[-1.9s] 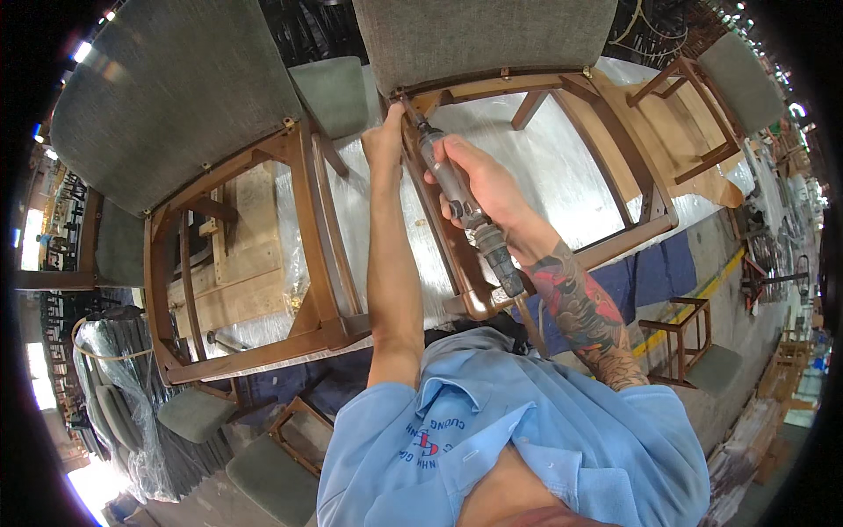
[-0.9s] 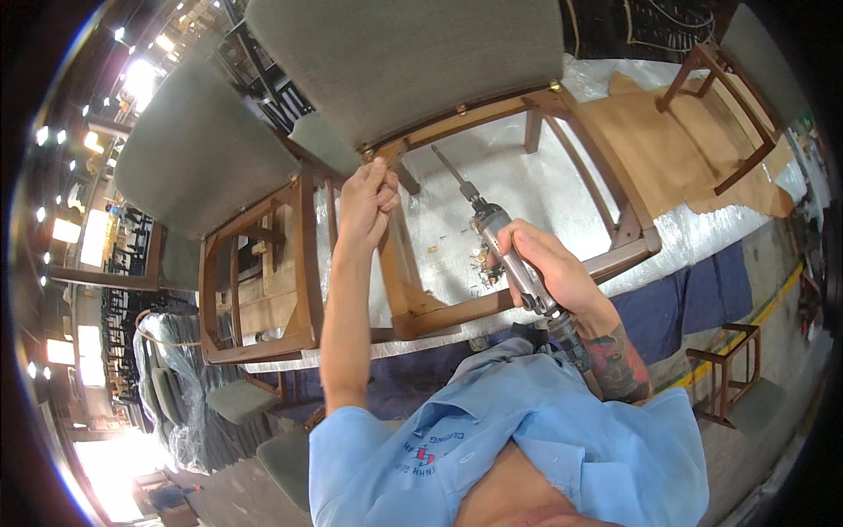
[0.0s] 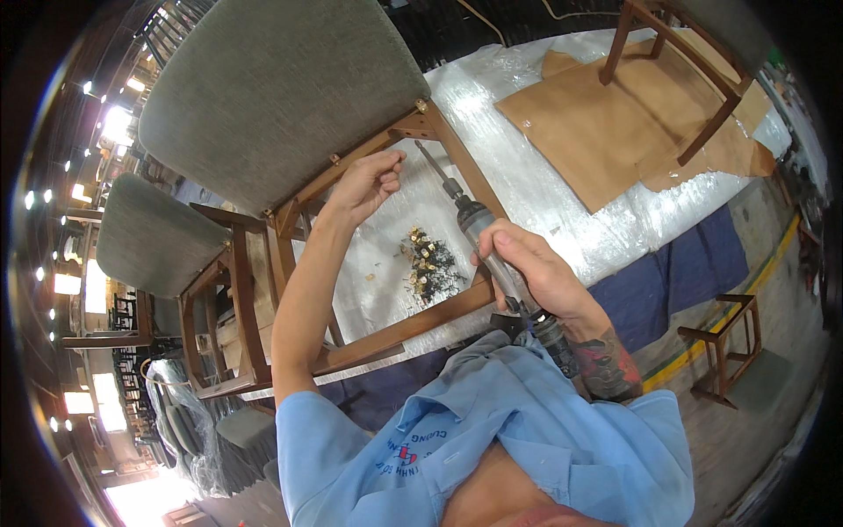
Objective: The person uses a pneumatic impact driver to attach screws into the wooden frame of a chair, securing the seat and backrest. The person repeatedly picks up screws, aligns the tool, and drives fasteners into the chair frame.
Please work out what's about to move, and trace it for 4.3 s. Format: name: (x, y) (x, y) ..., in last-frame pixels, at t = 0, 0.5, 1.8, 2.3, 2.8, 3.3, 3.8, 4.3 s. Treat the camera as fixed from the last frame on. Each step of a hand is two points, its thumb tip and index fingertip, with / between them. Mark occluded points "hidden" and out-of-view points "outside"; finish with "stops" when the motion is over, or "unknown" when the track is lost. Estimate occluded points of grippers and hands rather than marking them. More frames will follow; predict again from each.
grey pneumatic screwdriver: (501, 261) hidden (489, 212) (481, 203) (471, 195) (466, 194) (462, 187) (463, 186)
left hand: (396, 152)/(401, 158) (399, 135)/(405, 153) (434, 116)/(432, 136) (432, 112)/(438, 130) (428, 114)/(435, 131) (428, 112)/(433, 129) stops

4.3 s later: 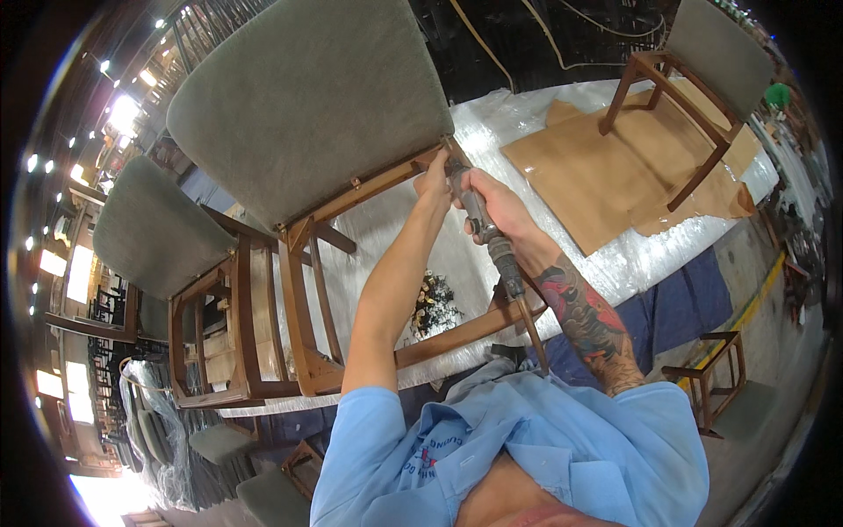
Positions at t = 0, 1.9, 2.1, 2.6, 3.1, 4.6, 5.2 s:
grey pneumatic screwdriver: (481, 220) (420, 291) (420, 292) (434, 293) (429, 303) (434, 302) (434, 281)
left hand: (446, 146)/(444, 162) (338, 222)/(353, 222) (358, 230)/(369, 233) (341, 213)/(351, 211) (329, 201)/(343, 201) (332, 191)/(342, 196) (366, 200)/(381, 207)
right hand: (473, 174)/(464, 190) (391, 273)/(384, 276) (390, 273)/(383, 277) (401, 279)/(396, 283) (395, 293)/(390, 296) (401, 293)/(403, 299) (419, 243)/(416, 262)

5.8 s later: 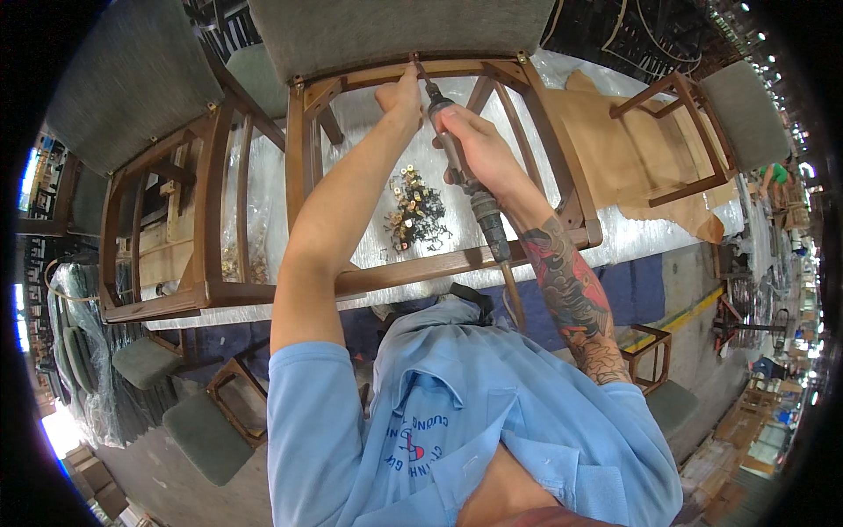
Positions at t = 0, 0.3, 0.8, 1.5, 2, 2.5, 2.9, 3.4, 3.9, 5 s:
grey pneumatic screwdriver: (461, 161) (461, 162) (452, 164) (436, 169) (425, 151) (416, 145) (455, 172) (472, 204) (469, 204) (466, 207)
left hand: (413, 64)/(412, 84) (412, 66)/(408, 86) (410, 65)/(407, 87) (415, 65)/(404, 91) (393, 68)/(395, 83) (380, 71)/(387, 79) (411, 95)/(419, 101) (430, 91)/(428, 101) (418, 61)/(418, 80) (426, 68)/(420, 89)
right hand: (445, 113)/(436, 131) (446, 112)/(436, 130) (445, 112)/(432, 133) (429, 103)/(415, 116) (423, 89)/(401, 106) (421, 83)/(399, 99) (440, 111)/(421, 126) (461, 159)/(449, 167) (455, 164)/(440, 172) (449, 171)/(436, 172)

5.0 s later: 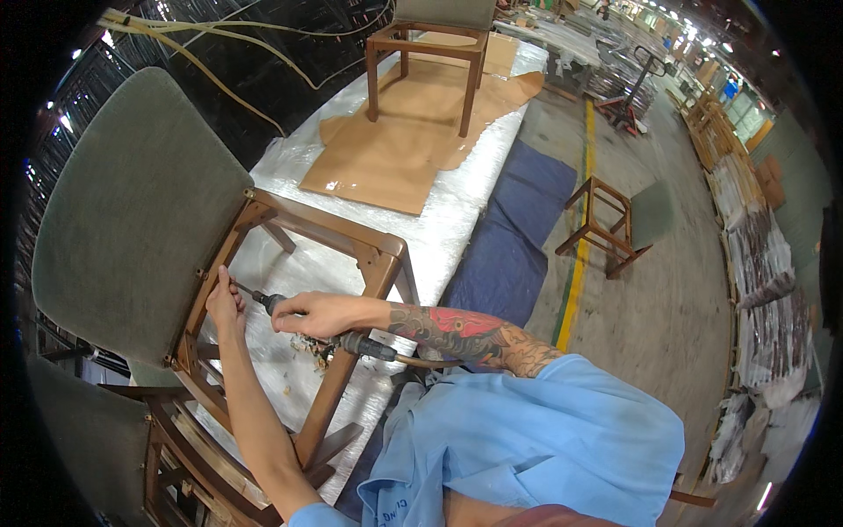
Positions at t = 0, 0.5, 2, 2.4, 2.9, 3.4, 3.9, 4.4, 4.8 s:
grey pneumatic screwdriver: (316, 328) (312, 307) (237, 90) (232, 108) (227, 126) (217, 118) (209, 131) (111, 350) (125, 348)
left hand: (220, 265)/(233, 279) (201, 251)/(230, 268) (177, 396)/(179, 386) (260, 454)/(261, 449) (287, 453)/(290, 447) (251, 430)/(253, 422) (189, 423)/(193, 414) (170, 395)/(179, 392) (167, 392)/(175, 387)
right hand: (280, 324)/(281, 329) (283, 302)/(269, 275) (220, 90)/(213, 74) (218, 130)/(215, 121) (217, 146)/(215, 139) (199, 143)/(207, 131) (194, 150)/(197, 144) (110, 343)/(91, 345) (112, 331)/(103, 340)

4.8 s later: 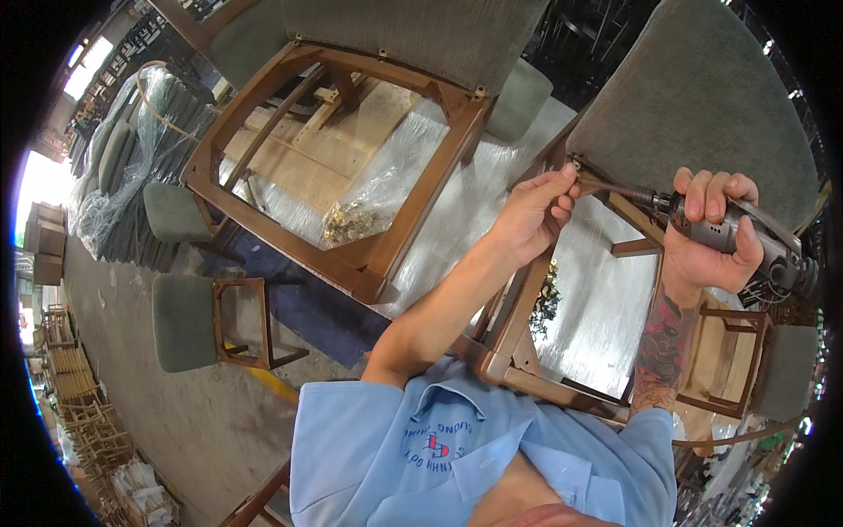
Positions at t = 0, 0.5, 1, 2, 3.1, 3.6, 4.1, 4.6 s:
grey pneumatic screwdriver: (718, 229) (706, 195) (692, 171) (700, 160) (758, 252) (748, 214) (709, 218) (726, 204)
left hand: (563, 165)/(567, 177) (493, 199)/(495, 196) (493, 203)/(496, 203) (505, 183)/(516, 184) (582, 203)/(587, 217) (588, 232)/(588, 238) (584, 229)/(585, 237) (582, 227)/(581, 233)
right hand: (745, 234)/(732, 189) (669, 169)/(666, 145) (654, 150)/(651, 139) (664, 136)/(666, 113) (782, 253)/(777, 210) (737, 192)/(742, 188) (724, 186)/(728, 187) (702, 177)/(700, 182)

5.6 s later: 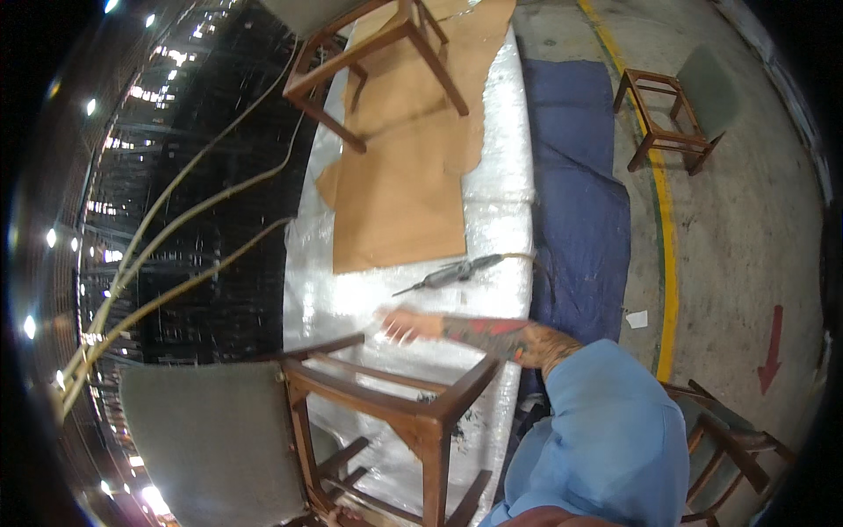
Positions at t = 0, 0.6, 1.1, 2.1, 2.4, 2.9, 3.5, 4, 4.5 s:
wooden chair with grey-green backrest: (303, 441) (263, 493) (662, 240) (713, 207) (704, 191) (700, 192) (708, 181) (698, 167) (695, 159)
left hand: (331, 493)/(336, 486) (340, 466)/(331, 448) (205, 444)/(162, 273) (700, 151)/(698, 145) (655, 171)/(661, 151) (644, 182)/(641, 157) (654, 180)/(642, 155) (646, 162)/(638, 136) (658, 197)/(635, 170)
right hand: (382, 320)/(383, 334) (366, 482)/(348, 450) (709, 270)/(681, 278) (695, 252)/(695, 255) (693, 233)/(695, 234) (691, 235)/(690, 236) (703, 227)/(702, 227) (695, 206)/(695, 207) (698, 204)/(695, 213)

